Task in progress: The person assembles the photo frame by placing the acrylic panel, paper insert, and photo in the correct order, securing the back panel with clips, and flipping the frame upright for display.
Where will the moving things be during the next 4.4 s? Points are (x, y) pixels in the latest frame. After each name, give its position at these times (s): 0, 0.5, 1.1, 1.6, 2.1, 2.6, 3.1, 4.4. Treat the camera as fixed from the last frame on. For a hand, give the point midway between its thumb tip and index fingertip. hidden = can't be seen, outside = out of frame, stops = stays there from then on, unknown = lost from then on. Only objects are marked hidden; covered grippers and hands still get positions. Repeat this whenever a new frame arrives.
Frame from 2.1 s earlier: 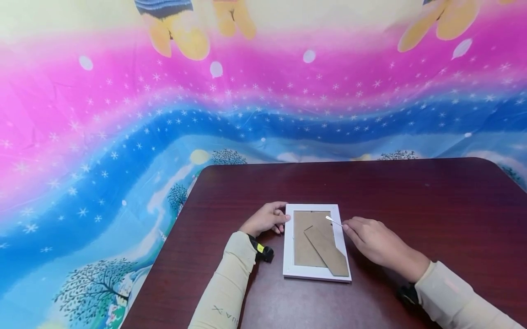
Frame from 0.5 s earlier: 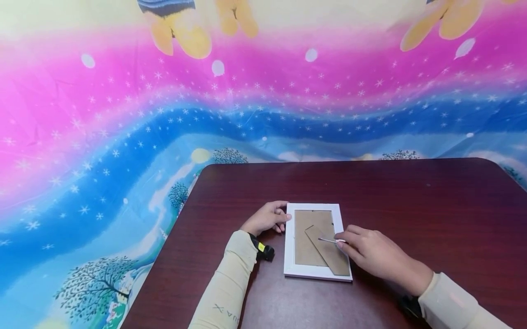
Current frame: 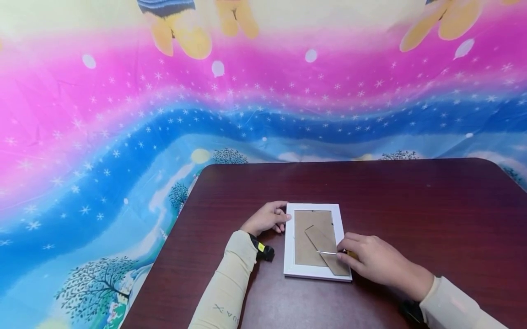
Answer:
yellow-handled screwdriver: (341, 253) (340, 261) (339, 264) (339, 264) (336, 264) stops
right hand: (340, 258) (341, 265) (341, 268) (341, 268) (341, 269) (341, 267) (341, 265) (341, 262)

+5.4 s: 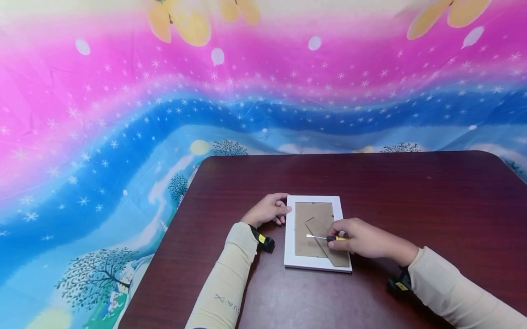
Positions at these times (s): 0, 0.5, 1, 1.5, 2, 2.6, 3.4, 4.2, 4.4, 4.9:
yellow-handled screwdriver: (332, 239) (321, 232) (314, 231) stops
right hand: (332, 246) (321, 236) (315, 232) (314, 233) (315, 234) (314, 234) (316, 235) (318, 236) (318, 236) (315, 232)

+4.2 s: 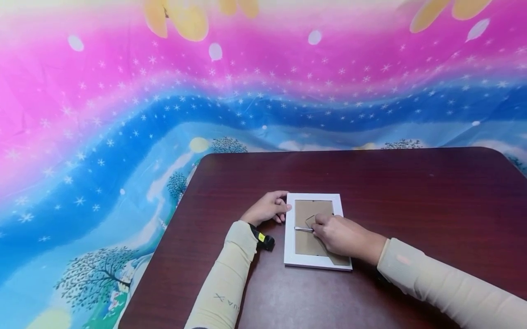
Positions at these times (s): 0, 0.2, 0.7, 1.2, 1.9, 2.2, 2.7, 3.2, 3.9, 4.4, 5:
yellow-handled screwdriver: (313, 230) (313, 230) (313, 228) (313, 228) (314, 229) (314, 228) (318, 226) (335, 219) (357, 204) (367, 196) (379, 189)
right hand: (319, 235) (318, 235) (315, 230) (316, 233) (319, 233) (317, 231) (319, 229) (337, 223) (356, 206) (367, 200) (380, 190)

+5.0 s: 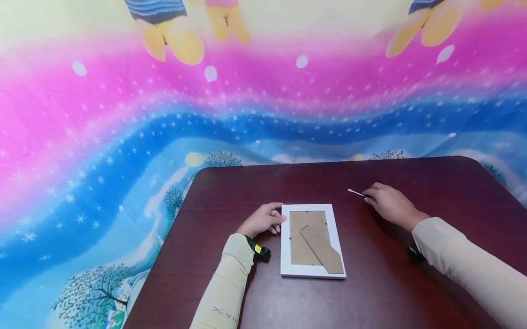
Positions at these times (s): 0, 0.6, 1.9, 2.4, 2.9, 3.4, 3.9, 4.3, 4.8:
yellow-handled screwdriver: (366, 196) (374, 186) (369, 190) (375, 193) stops
right hand: (368, 198) (375, 187) (371, 191) (387, 193) (399, 195) (384, 195) (362, 217) (352, 223) (345, 226)

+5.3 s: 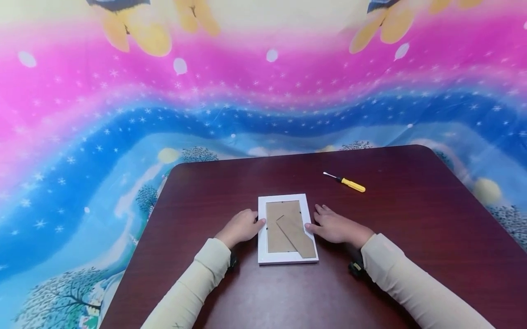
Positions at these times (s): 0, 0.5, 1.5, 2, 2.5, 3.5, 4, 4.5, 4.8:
white photo frame: (286, 228) (286, 228) (285, 222) (282, 219) (284, 219) (279, 213) (281, 215) (286, 215) (285, 213)
left hand: (264, 223) (266, 219) (261, 207) (258, 205) (258, 205) (255, 198) (257, 198) (261, 197) (261, 195)
right hand: (313, 221) (308, 223) (307, 218) (306, 212) (310, 213) (308, 218) (309, 223) stops

